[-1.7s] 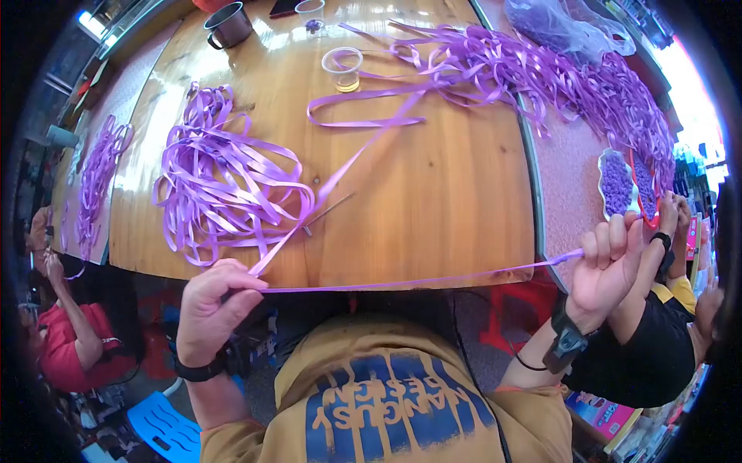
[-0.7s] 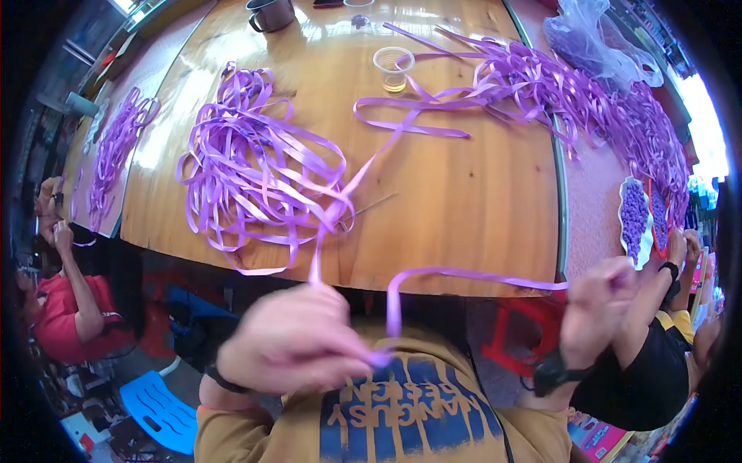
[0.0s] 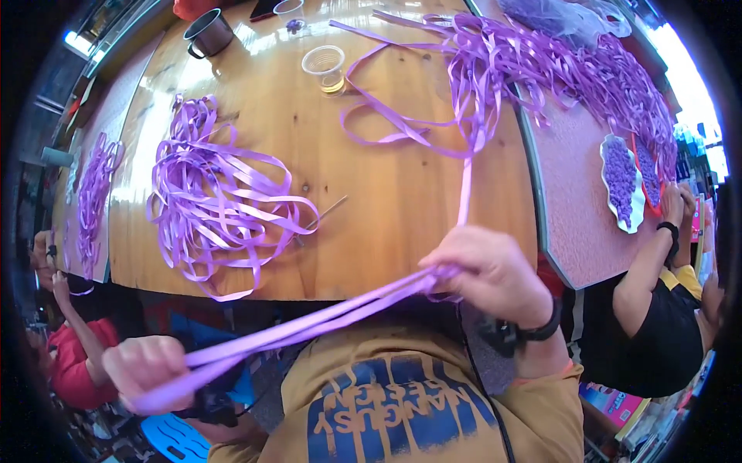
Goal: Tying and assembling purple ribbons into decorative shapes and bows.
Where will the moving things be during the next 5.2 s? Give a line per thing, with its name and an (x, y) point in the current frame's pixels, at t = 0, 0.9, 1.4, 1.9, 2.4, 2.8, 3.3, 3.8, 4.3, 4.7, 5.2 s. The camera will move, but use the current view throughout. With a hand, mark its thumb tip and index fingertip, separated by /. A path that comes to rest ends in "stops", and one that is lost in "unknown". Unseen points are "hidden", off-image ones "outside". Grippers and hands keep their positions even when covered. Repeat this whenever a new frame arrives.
purple ribbon with bead: (307, 325) (317, 259) (407, 247) (451, 305) (477, 300) (555, 238) (568, 240) (570, 239) (571, 236) (554, 246) (541, 247)
large tangle of purple ribbons: (493, 64) (493, 64) (493, 64) (493, 64) (493, 64) (493, 64) (572, 64) (515, 47) (467, 74) (492, 103) (492, 103)
left hand: (128, 398)/(136, 397) (80, 317)/(91, 329) (416, 357)/(412, 341) (486, 125)/(493, 70) (461, 265)/(467, 247) (531, 113)/(526, 100) (570, 94)/(573, 67) outside (438, 65)/(433, 50) (596, 93)/(598, 83) (560, 75)/(555, 80)
right hand: (440, 273)/(432, 264) (490, 212)/(489, 187) (426, 343)/(393, 330) (524, 287)/(510, 287) (535, 255)/(524, 260) (592, 230)/(585, 231) (590, 238)/(581, 239) (591, 241)/(583, 242) (592, 232)/(587, 231) (535, 197)/(518, 208) (523, 197)/(508, 205)

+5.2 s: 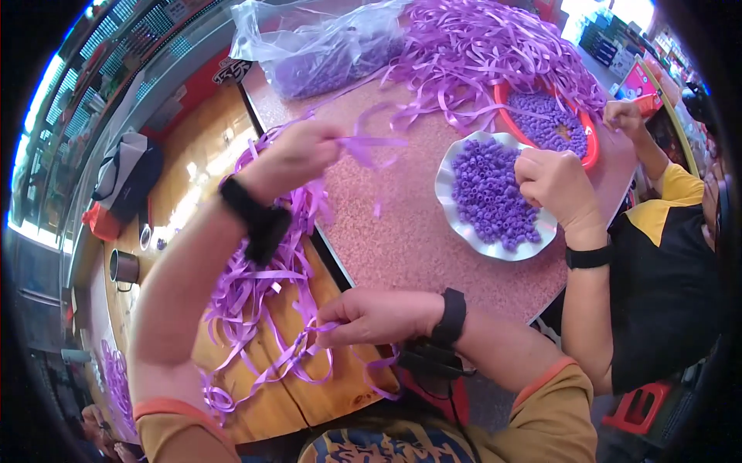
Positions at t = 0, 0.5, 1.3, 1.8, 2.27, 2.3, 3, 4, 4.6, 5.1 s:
purple ribbon with bead: (380, 368) (378, 372) (376, 375) (378, 382) (379, 382) (379, 382) (372, 379) (362, 308) (360, 329) (363, 341)
large tangle of purple ribbons: (272, 260) (272, 260) (272, 260) (272, 260) (272, 260) (272, 260) (272, 260) (272, 260) (255, 255) (201, 315)
left hand: (336, 150)/(339, 157) (164, 276)/(174, 254) (394, 137)/(391, 139) (282, 280)/(288, 268) (303, 255)/(304, 248) (309, 242)/(310, 238) (296, 99)/(315, 101) (319, 147)/(330, 128) (264, 259)/(259, 226) (166, 295)/(169, 271)
right hand: (320, 348)/(329, 346) (319, 353)/(321, 348) (324, 360)/(337, 351) (324, 356)/(332, 350) (324, 354)/(332, 348) (324, 354)/(332, 347) (322, 357)/(333, 351) (391, 206)/(359, 189) (330, 270)/(320, 261) (316, 292)/(309, 282)

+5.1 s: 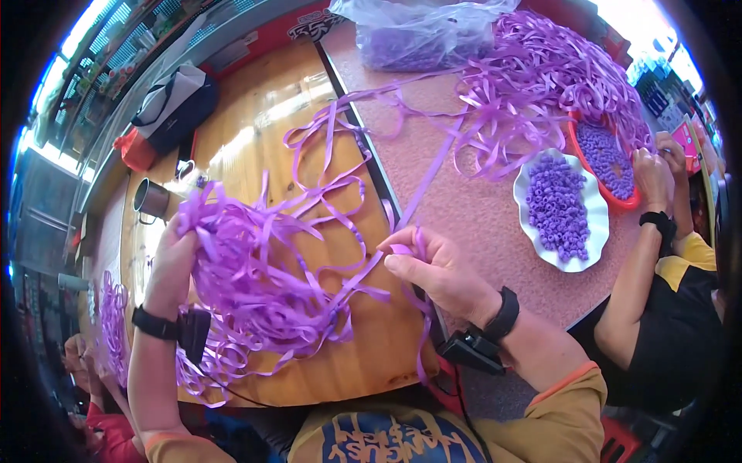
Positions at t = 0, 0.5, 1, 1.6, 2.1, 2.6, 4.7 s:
purple ribbon with bead: (424, 318) (423, 311) (426, 318) (425, 324) (388, 295) (394, 337) (402, 269)
large tangle of purple ribbons: (249, 260) (264, 272) stops
left hand: (204, 233)/(213, 208) (354, 134)/(353, 126) (309, 219)/(313, 208) (333, 134)/(327, 126) (308, 262)/(306, 262) (413, 227)/(393, 212) (414, 130)/(422, 111)
right hand: (389, 260)/(380, 249) (388, 263)/(378, 257) (386, 270)/(376, 259) (384, 272)/(378, 267) (378, 297)/(371, 285) (388, 348)/(387, 338) (406, 276)/(387, 263)

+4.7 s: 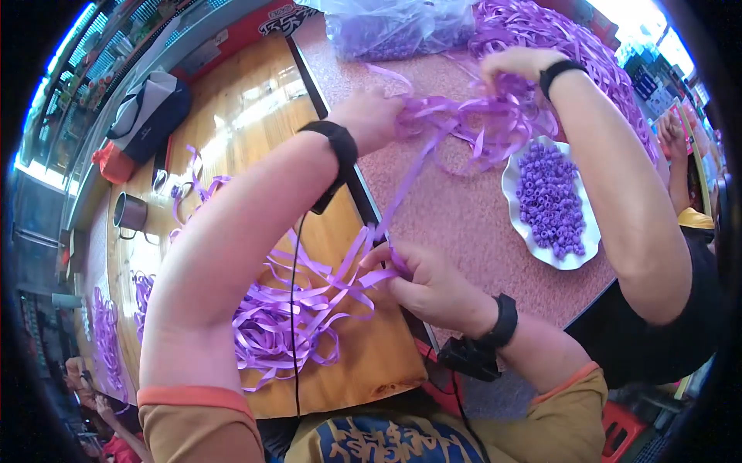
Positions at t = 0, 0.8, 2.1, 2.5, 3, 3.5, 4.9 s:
purple ribbon with bead: (383, 275) (376, 275) (289, 252) (445, 194) (501, 128) (237, 392) (288, 430)
left hand: (391, 122)/(399, 101) (48, 205)/(53, 189) unknown
right hand: (387, 283)/(366, 271) (371, 286)/(360, 275) (293, 256)/(293, 243) (486, 99)/(487, 119) (517, 69)/(536, 96) (196, 370)/(194, 334) (286, 440)/(299, 420)

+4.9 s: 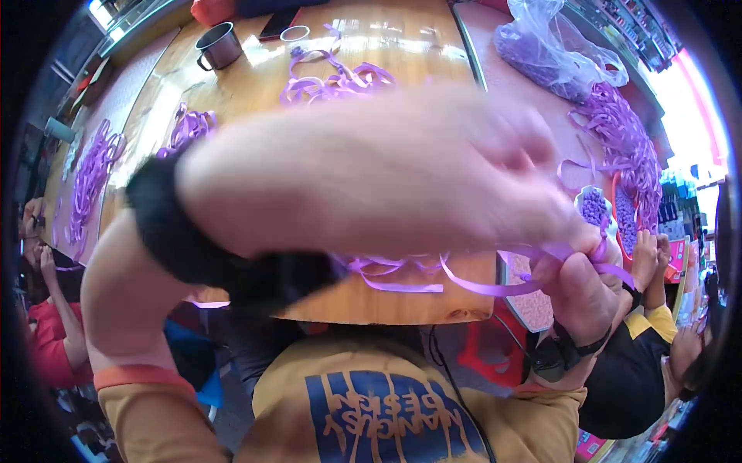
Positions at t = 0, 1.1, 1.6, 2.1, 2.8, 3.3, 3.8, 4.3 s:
purple ribbon with bead: (522, 281) (502, 230) (477, 332) hidden hidden hidden hidden hidden
large tangle of purple ribbons: (342, 87) (342, 87) (342, 87) (390, 184) (348, 174) stops
wooden table: (336, 69) (336, 69) (336, 69) (336, 69) (336, 69) (336, 69) (336, 69) (265, 228)
left hand: (535, 194)/(508, 174) (310, 65)/(316, 65) (478, 195)/(472, 186) (360, 147)/(364, 143) (213, 303)/(228, 295) (189, 271)/(197, 261) (185, 263)/(198, 250) (184, 264)/(195, 259)
right hand: (578, 261)/(550, 263) (490, 271)/(479, 221) (434, 425)/(407, 395) (433, 331)/(424, 323) (396, 287)/(398, 268) (434, 287)/(418, 269) (433, 288)/(428, 276) (428, 289)/(417, 272)

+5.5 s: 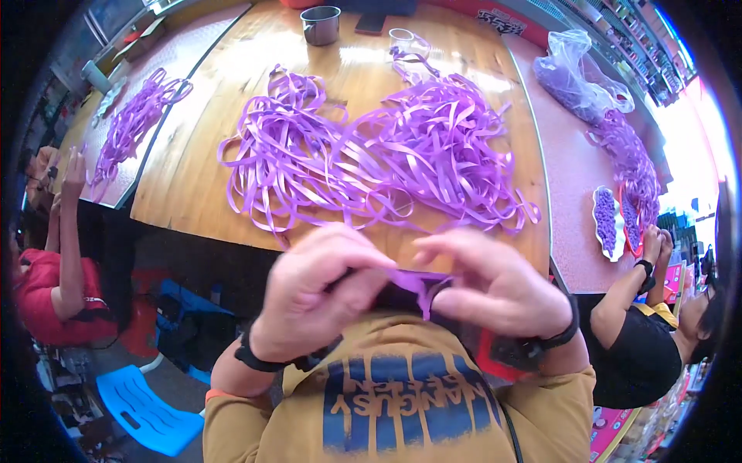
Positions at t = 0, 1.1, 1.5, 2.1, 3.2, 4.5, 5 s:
purple ribbon with bead: (415, 284) (442, 249) (456, 245) (411, 243) hidden hidden hidden
large tangle of purple ribbons: (441, 150) (441, 150) (441, 150) (441, 150) (464, 142) (475, 153) (475, 153)
bundle of looped purple ribbons: (288, 150) (288, 150) (288, 150) (288, 150) (264, 162) (282, 187) (282, 187)
single purple ribbon strand: hidden hidden hidden hidden (396, 207) (391, 215) (381, 231)
left hand: (383, 275)/(387, 272) (406, 269)/(410, 275) (361, 279)/(362, 283) (313, 284)/(311, 287) (232, 172)/(237, 165) (390, 69)/(381, 75) (418, 89)/(417, 87)
right hand: (442, 306)/(421, 265) (521, 175)/(489, 146) (570, 182)/(559, 153) (542, 183)/(546, 154) (453, 133)/(454, 133) (438, 197)/(434, 200) (435, 202)/(428, 205)

